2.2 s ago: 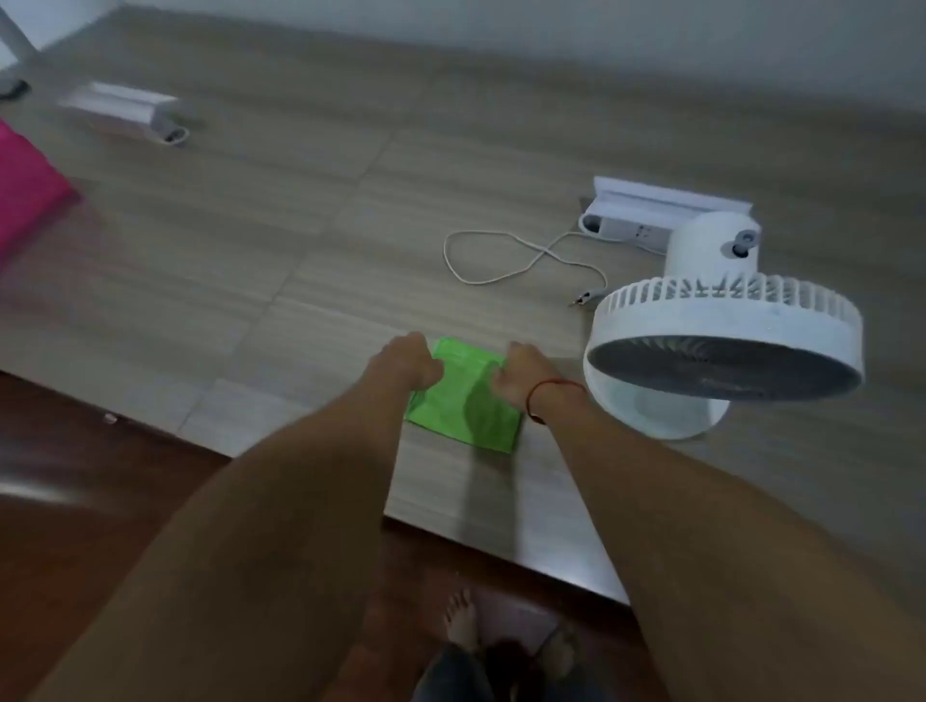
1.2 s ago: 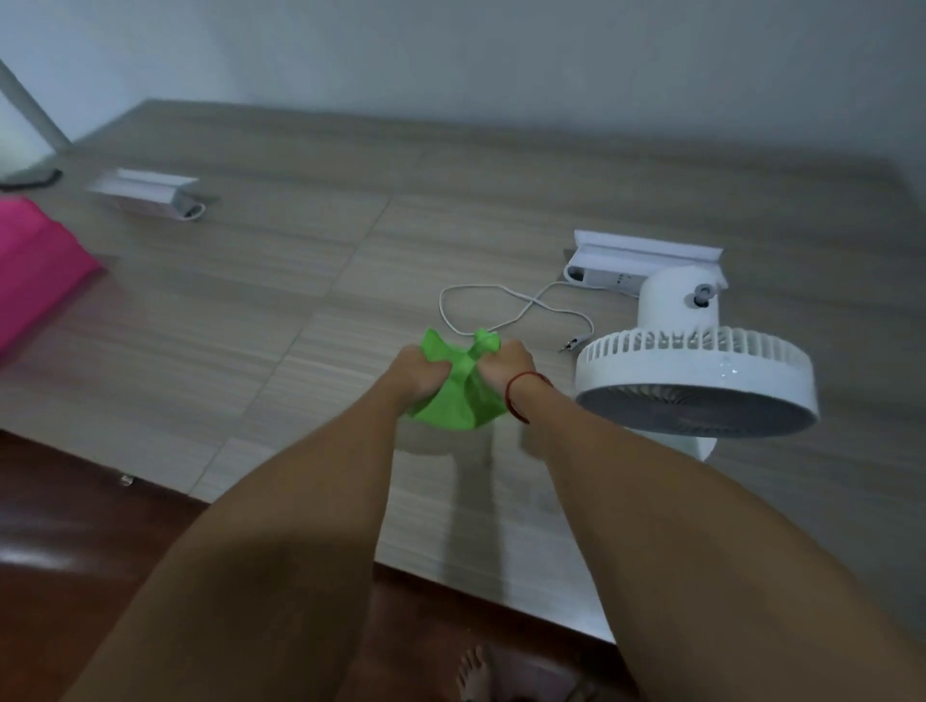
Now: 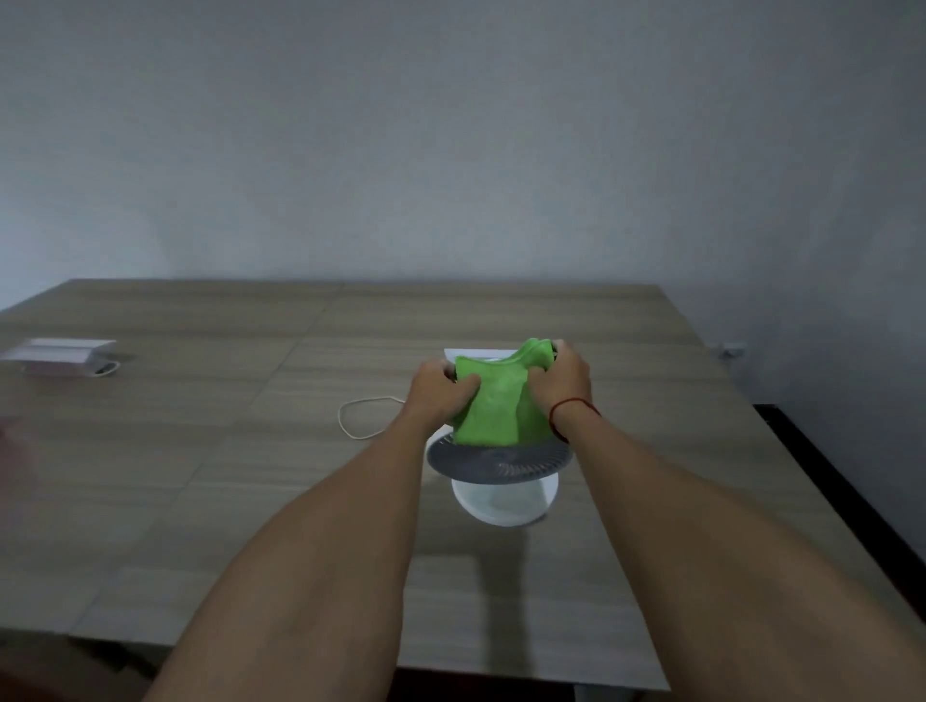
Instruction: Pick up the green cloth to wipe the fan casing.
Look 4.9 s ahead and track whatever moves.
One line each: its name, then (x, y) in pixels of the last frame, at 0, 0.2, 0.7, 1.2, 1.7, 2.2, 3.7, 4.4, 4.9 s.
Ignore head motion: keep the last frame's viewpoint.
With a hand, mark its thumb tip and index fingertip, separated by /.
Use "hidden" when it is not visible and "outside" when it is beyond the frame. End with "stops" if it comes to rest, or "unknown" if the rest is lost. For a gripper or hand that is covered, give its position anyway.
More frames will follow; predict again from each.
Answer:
green cloth: (501, 400) (503, 410) (504, 417) (514, 412) (532, 407) (510, 409) (546, 397) (544, 398) (573, 416)
white desk fan: (501, 454) (501, 454) (496, 448) (493, 445) (493, 442) (492, 443) (495, 437) (506, 436) (511, 432)
left hand: (478, 380)/(468, 395) (480, 389)/(465, 411) (473, 445)/(459, 399) (472, 442)/(464, 397) (466, 443)/(452, 396) (465, 443)/(454, 406) (464, 449)/(455, 411) (511, 439)/(514, 379) (525, 428)/(509, 381)
right hand: (542, 371)/(541, 354) (547, 388)/(550, 366) (472, 403)/(500, 369) (500, 402)/(505, 378) (507, 395)/(509, 376) (513, 394)/(515, 376) (569, 402)/(548, 412) (545, 398)/(545, 396) (571, 413)/(559, 421)

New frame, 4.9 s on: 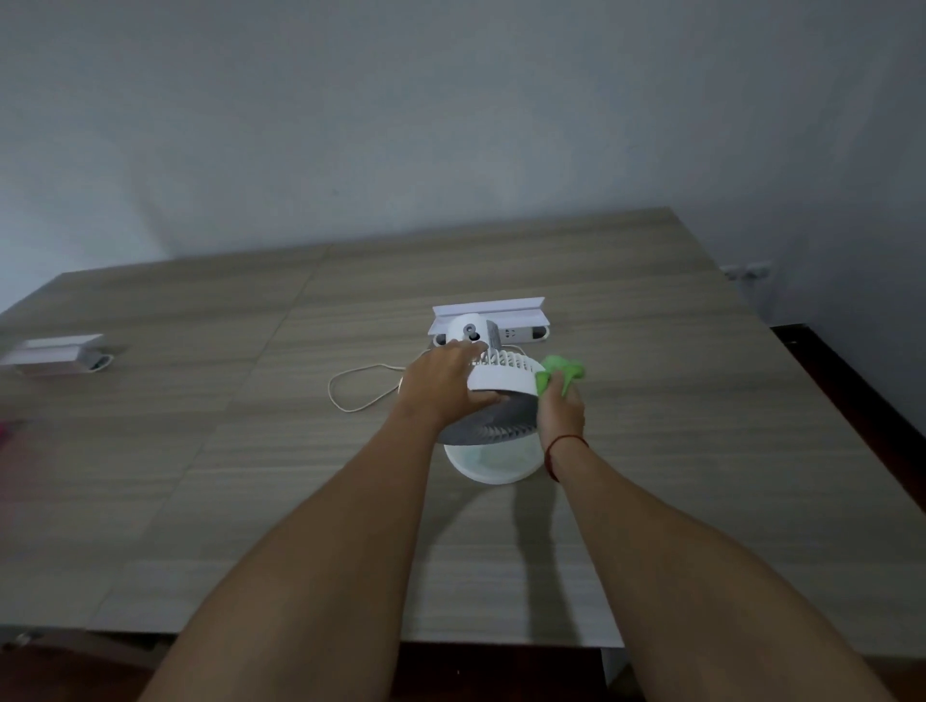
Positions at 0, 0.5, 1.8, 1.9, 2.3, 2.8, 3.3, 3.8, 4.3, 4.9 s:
green cloth: (561, 373) (539, 356) (519, 378) (524, 387) (526, 368) (492, 322) (440, 366) (461, 379) (450, 377) (432, 376)
white desk fan: (491, 400) (491, 394) (472, 405) (472, 405) (472, 405) (472, 405) (472, 405) (472, 405) (476, 400) (469, 400)
left hand: (502, 395)/(483, 344) (511, 384)/(487, 338) (531, 338)/(498, 366) (523, 349)/(495, 354) (520, 319)/(508, 325) (473, 266)/(462, 272) (414, 339)/(397, 337) (462, 342)/(450, 326) (429, 346)/(426, 347) (439, 349)/(431, 347)
right hand: (557, 371)/(547, 380) (548, 349)/(527, 362) (529, 364)/(526, 350) (535, 371)/(535, 356) (540, 349)/(539, 372) (496, 287)/(502, 291) (462, 341)/(468, 313) (515, 387)/(531, 328) (490, 411)/(485, 360) (481, 346)/(476, 366)

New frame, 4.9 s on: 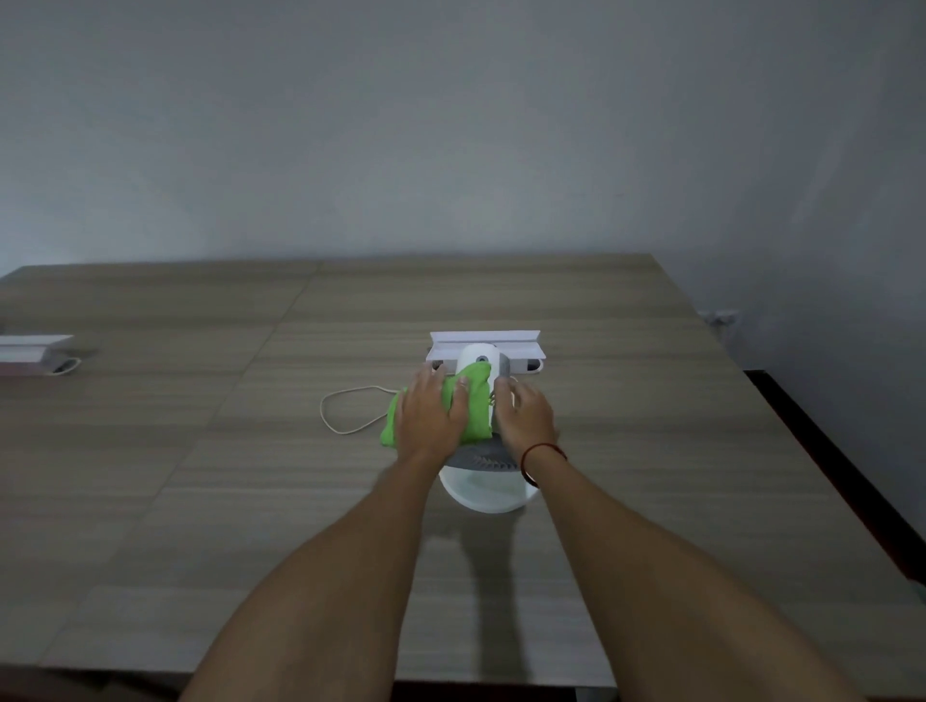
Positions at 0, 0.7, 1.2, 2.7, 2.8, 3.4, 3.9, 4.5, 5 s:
green cloth: (449, 405) (449, 403) (447, 396) (432, 427) (433, 430) (435, 394) (440, 389) (436, 423) (426, 385)
white desk fan: (485, 431) (489, 418) (484, 411) (485, 402) stops
left hand: (459, 380)/(446, 377) (466, 382)/(446, 360) (445, 367)/(441, 371) (421, 381)/(444, 398) (422, 382)/(452, 403) (436, 373)/(440, 369) (443, 362)/(442, 367) (424, 384)/(420, 366) (438, 367)/(439, 350)
right hand: (500, 380)/(490, 398) (518, 371)/(505, 388) (501, 365)/(509, 371) (518, 367)/(508, 377) (520, 366)/(510, 373) (518, 361)/(512, 381) (505, 359)/(500, 378) stops

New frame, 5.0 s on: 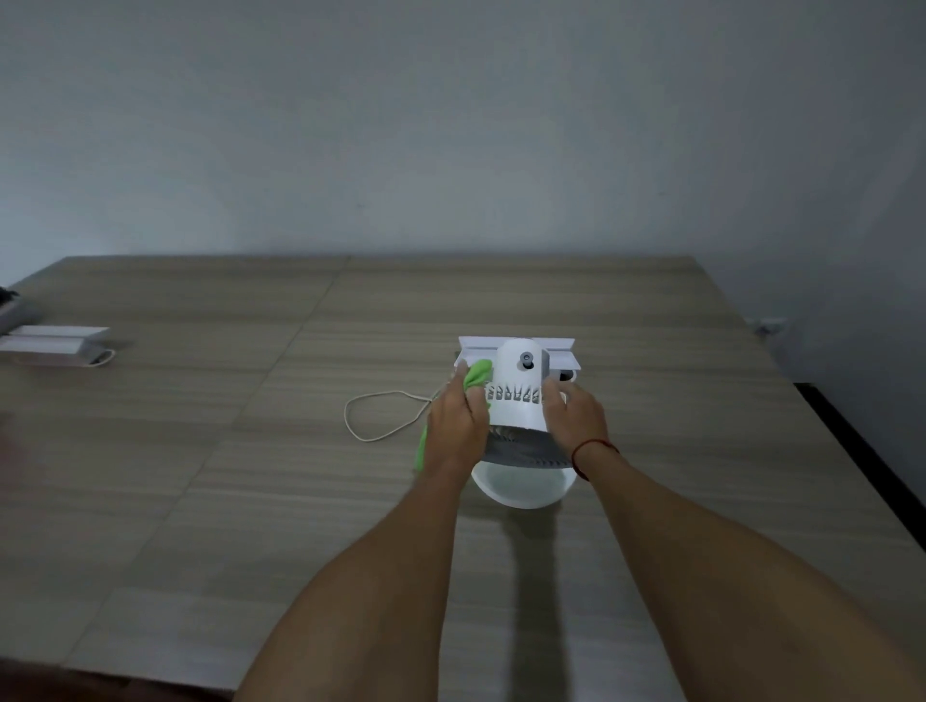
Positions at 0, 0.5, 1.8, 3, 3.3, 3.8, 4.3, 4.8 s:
green cloth: (457, 405) (462, 462) (493, 402) (486, 408) (500, 394) (501, 401) (435, 342) (326, 434)
left hand: (471, 387)/(471, 366) (453, 394)/(464, 415) (493, 379)/(480, 382) (536, 399)/(535, 370) (502, 385)/(477, 361) (487, 387)/(480, 392) (385, 299)/(406, 287) (297, 351)/(300, 346)
right hand: (549, 378)/(540, 396) (546, 376)/(537, 392) (541, 371)/(534, 403) (551, 370)/(533, 396) (559, 361)/(541, 389) (534, 391)/(531, 378) (446, 331)/(448, 330) (369, 344)/(373, 350)

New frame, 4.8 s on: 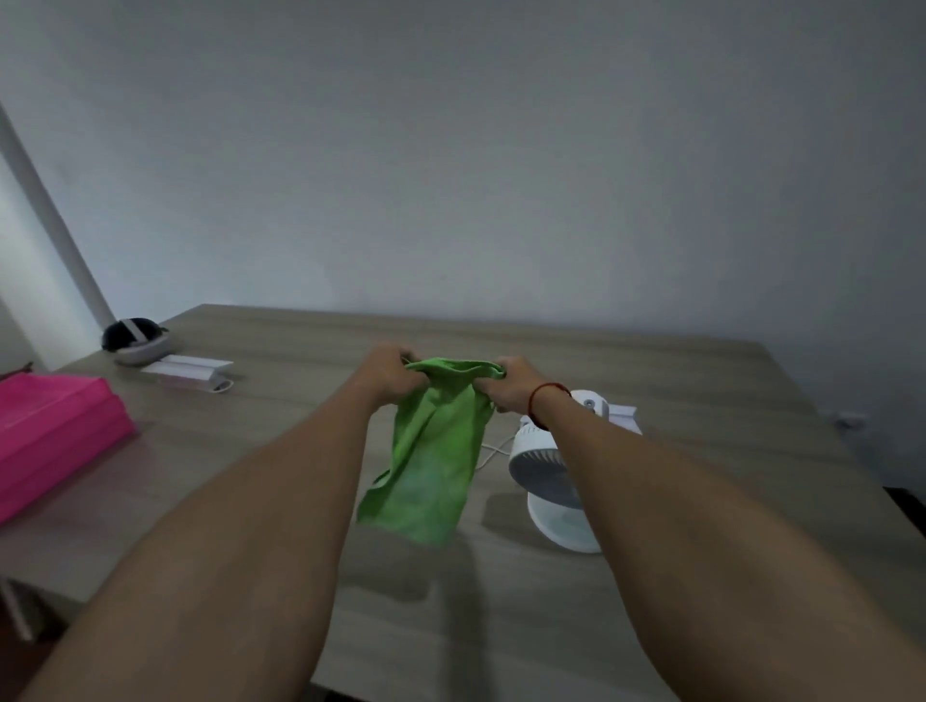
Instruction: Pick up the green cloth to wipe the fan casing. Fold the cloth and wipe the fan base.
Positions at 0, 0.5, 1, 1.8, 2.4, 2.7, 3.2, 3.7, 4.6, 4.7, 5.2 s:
green cloth: (434, 449) (535, 500) (547, 653) (554, 666) (585, 615) (588, 617) (588, 617) (588, 617) (591, 602) (589, 592) (585, 589)
white desk fan: (566, 468) (566, 468) (566, 468) (566, 468) (566, 468) (566, 468) (580, 457) (587, 495) (590, 532) stops
left hand: (423, 380)/(424, 376) (512, 471)/(511, 460) (515, 629)/(521, 612) (543, 645)/(526, 643) (537, 584)/(534, 581) (527, 528)/(526, 518) (536, 504)/(541, 491) (534, 550)/(523, 542) (562, 595)/(555, 587) (563, 585)/(555, 581) (530, 563)/(516, 552)
right hand: (475, 380)/(475, 386) (566, 458)/(560, 462) (578, 637)/(586, 633) (568, 651)/(584, 648) (613, 603)/(630, 582) (625, 535)/(631, 531) (629, 515)/(640, 498) (632, 555)/(636, 550) (617, 593)/(628, 582) (617, 580)/(630, 565) (590, 592)/(609, 584)

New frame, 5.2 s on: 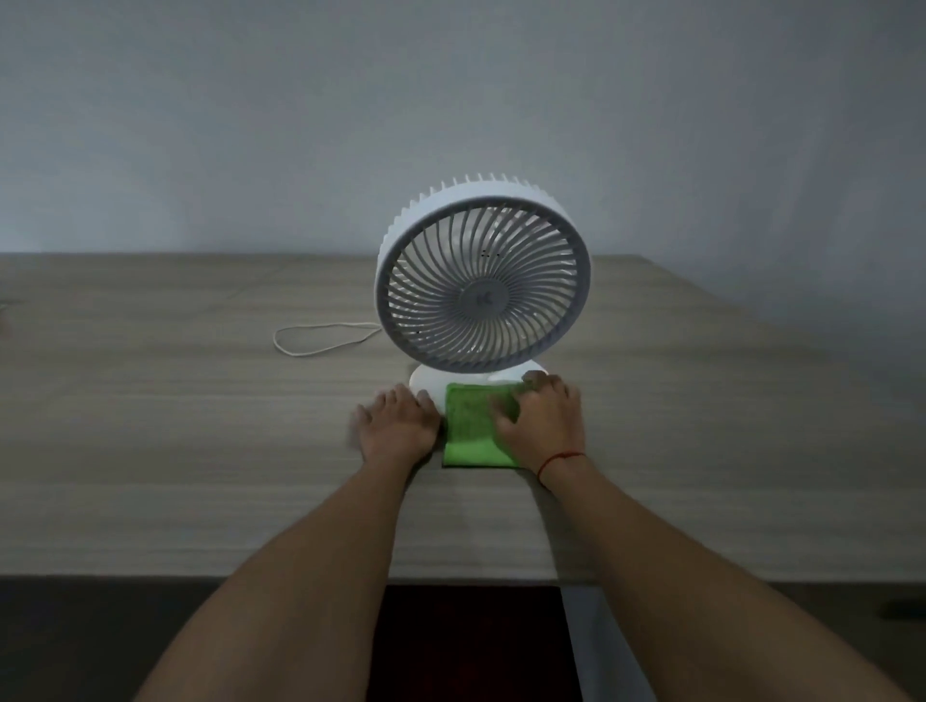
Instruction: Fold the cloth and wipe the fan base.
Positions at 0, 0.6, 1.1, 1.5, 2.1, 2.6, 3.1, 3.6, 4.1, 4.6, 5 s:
green cloth: (492, 424) (510, 409) (508, 411) (530, 394) (511, 393) (496, 399) (530, 386) (502, 405) (503, 419) (492, 420) (449, 417)
left hand: (420, 395)/(405, 401) (423, 393)/(406, 399) (424, 393)/(407, 400) (425, 393)/(409, 400) (425, 393)/(408, 401) (424, 393)/(409, 401) (424, 393)/(409, 399) (421, 390)/(411, 401) (498, 393)/(446, 426) (491, 416)/(460, 413) (415, 416)/(388, 420)
right hand: (495, 401)/(518, 402) (498, 398)/(497, 404) (469, 401)/(478, 388) (515, 382)/(522, 394) (501, 386)/(503, 382) (467, 389)/(470, 383) (523, 368)/(522, 377) (475, 393)/(483, 388) (528, 409)/(550, 415) (506, 427)/(511, 407) (477, 409)/(482, 392)

